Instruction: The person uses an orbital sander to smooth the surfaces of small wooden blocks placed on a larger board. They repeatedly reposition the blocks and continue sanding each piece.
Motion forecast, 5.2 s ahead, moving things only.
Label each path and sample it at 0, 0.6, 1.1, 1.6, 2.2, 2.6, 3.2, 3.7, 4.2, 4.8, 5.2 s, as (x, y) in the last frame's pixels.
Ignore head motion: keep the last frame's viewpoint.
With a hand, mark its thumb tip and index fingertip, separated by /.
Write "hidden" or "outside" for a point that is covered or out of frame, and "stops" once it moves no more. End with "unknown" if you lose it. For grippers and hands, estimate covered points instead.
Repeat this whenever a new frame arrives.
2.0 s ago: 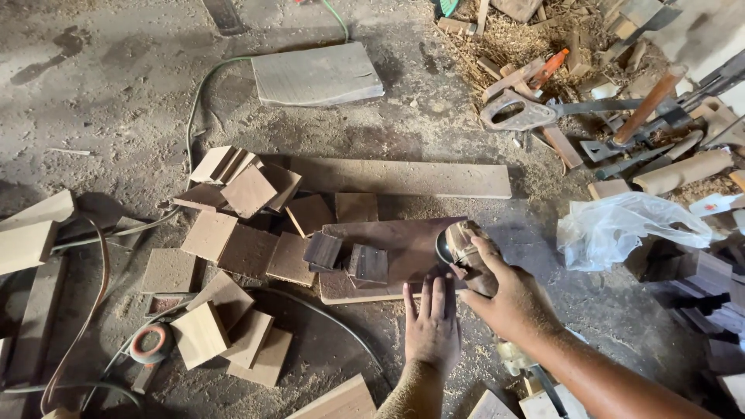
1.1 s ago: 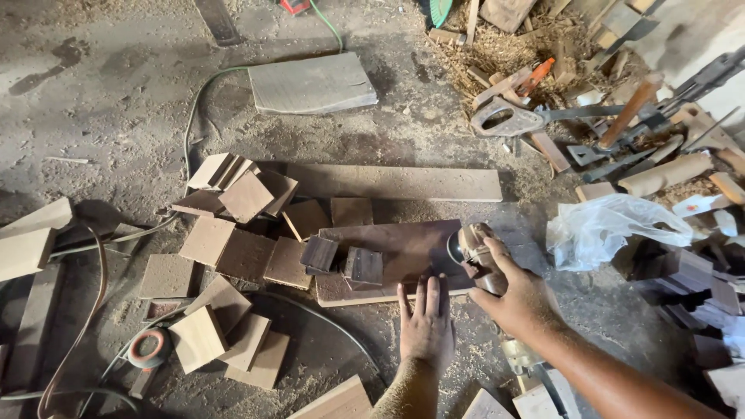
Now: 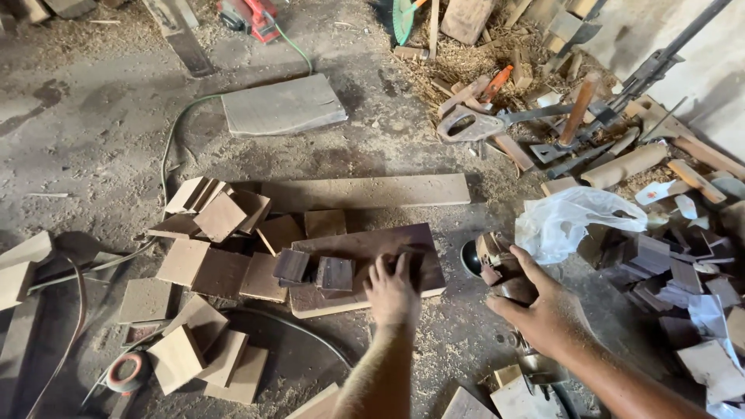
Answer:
handheld disc sander: (512, 287) (466, 271) (446, 266) (430, 266) (439, 266) (434, 264) (431, 263) (427, 263) (427, 267) (467, 248) (503, 275)
left hand: (425, 272)/(408, 254) (444, 308)/(419, 274) (442, 308)/(416, 273) (444, 310)/(424, 282) (444, 310)/(415, 273) (443, 309)/(419, 277) (446, 310)/(424, 281) (445, 316)/(426, 284) (445, 317)/(423, 286) (451, 312)/(423, 276) (419, 251)/(391, 238)
right hand: (492, 305)/(516, 246) (449, 286)/(468, 234) (434, 282)/(445, 228) (423, 284)/(430, 227) (432, 285)/(441, 230) (423, 280)/(434, 225) (426, 283)/(432, 227) (420, 279)/(426, 223) (422, 284)/(427, 229) (452, 262)/(470, 208) (486, 293)/(508, 233)

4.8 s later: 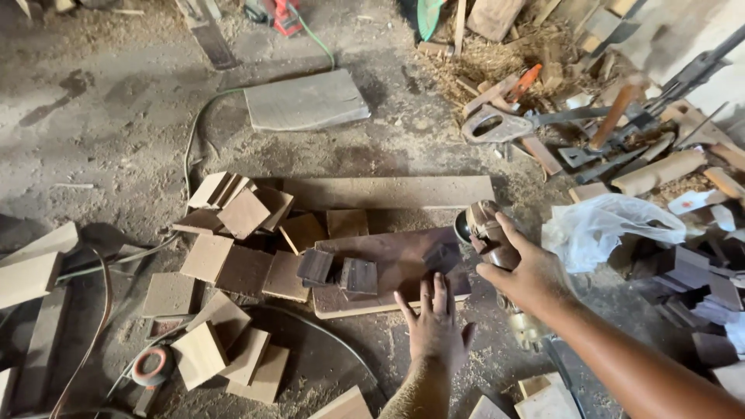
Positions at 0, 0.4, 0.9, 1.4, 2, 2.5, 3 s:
handheld disc sander: (501, 256) (540, 287) (559, 301) (528, 295) (476, 273) (472, 268) (463, 270)
small dark wooden block: (442, 257) (432, 259) (437, 253) (442, 264) (434, 262) (436, 263) (431, 271)
left hand: (479, 321)/(449, 282) (446, 256)/(417, 241) (446, 253)/(450, 259) (451, 300)/(438, 274) (461, 315)/(434, 284) stops
right hand: (484, 271)/(504, 214) (522, 305)/(545, 242) (536, 316)/(562, 254) (510, 312)/(531, 251) (465, 290)/(474, 233) (460, 286)/(467, 228) (460, 282)/(469, 228)

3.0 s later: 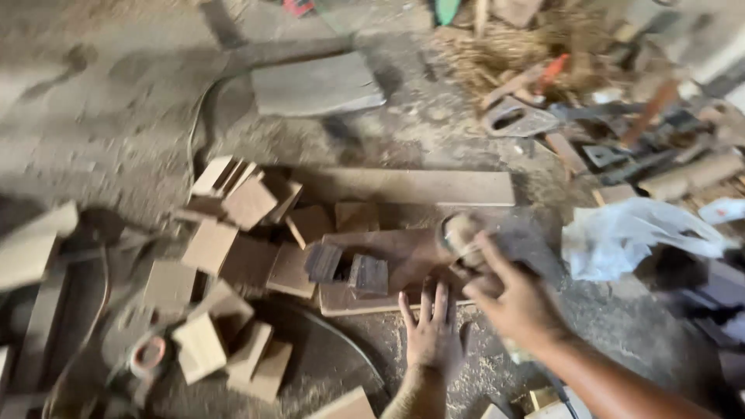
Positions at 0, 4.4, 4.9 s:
small dark wooden block: (445, 268) (460, 225) (448, 225)
left hand: (471, 318)/(451, 281) (460, 227)/(445, 206) (445, 229)/(435, 216)

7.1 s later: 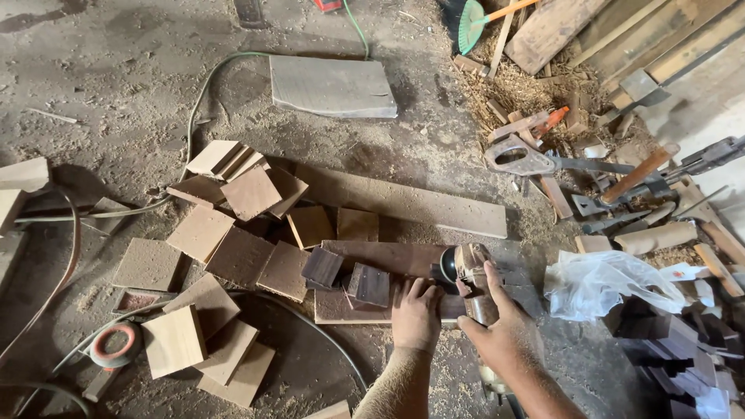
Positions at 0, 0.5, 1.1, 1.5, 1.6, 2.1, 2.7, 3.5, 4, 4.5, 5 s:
handheld disc sander: (478, 300) (485, 301) (467, 293) (516, 298) (527, 306) (539, 316) (489, 305) (469, 303) (463, 300) (468, 303) (476, 304)
left hand: (440, 297)/(438, 296) (439, 295)/(437, 294) (439, 296)/(439, 292) (442, 302)/(438, 295) (455, 298)/(430, 278) (456, 279)/(459, 270) (442, 297)/(435, 289) (441, 303)/(442, 296) (434, 310)/(442, 296) stops
right hand: (465, 321)/(493, 261) (469, 323)/(498, 262) (457, 313)/(482, 252) (493, 315)/(544, 260) (502, 323)/(556, 270) (512, 334)/(574, 283) (472, 326)/(511, 264) (457, 325)/(486, 262) (454, 323)/(478, 261) (458, 325)/(482, 263) (464, 325)/(492, 264)

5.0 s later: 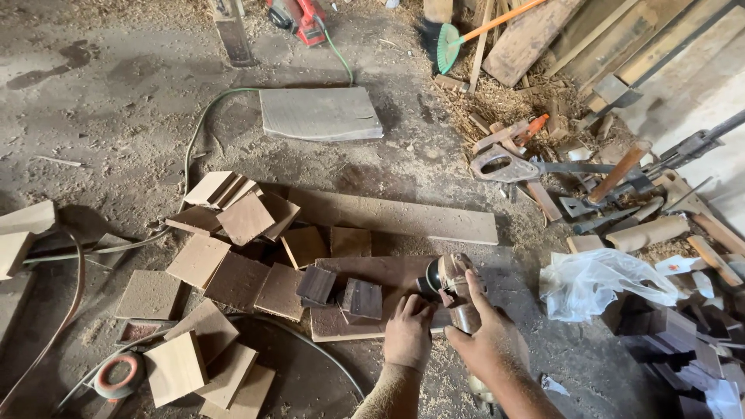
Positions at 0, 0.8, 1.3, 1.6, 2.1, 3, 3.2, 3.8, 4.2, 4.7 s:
handheld disc sander: (462, 310) (458, 310) (455, 308) (490, 311) (511, 328) (490, 321) (489, 321) (475, 312) (468, 310) (486, 316)
small dark wooden block: (426, 287) (424, 288) (425, 289) (434, 287) (447, 299) (446, 289) (445, 289) (445, 290) (441, 292) (447, 289)
left hand: (426, 318)/(432, 306) (427, 319)/(432, 307) (427, 316)/(431, 308) (426, 316)/(431, 304) (454, 305)/(429, 286) (458, 341)/(445, 299) (454, 342)/(444, 300) stops
right hand: (452, 331)/(474, 270) (448, 330)/(469, 270) (446, 329)/(469, 269) (472, 326)/(512, 273) (490, 349)/(534, 293) (474, 338)/(511, 283) (474, 338)/(509, 280) (462, 325)/(495, 274) (458, 331)/(483, 271) (474, 334)/(503, 276)

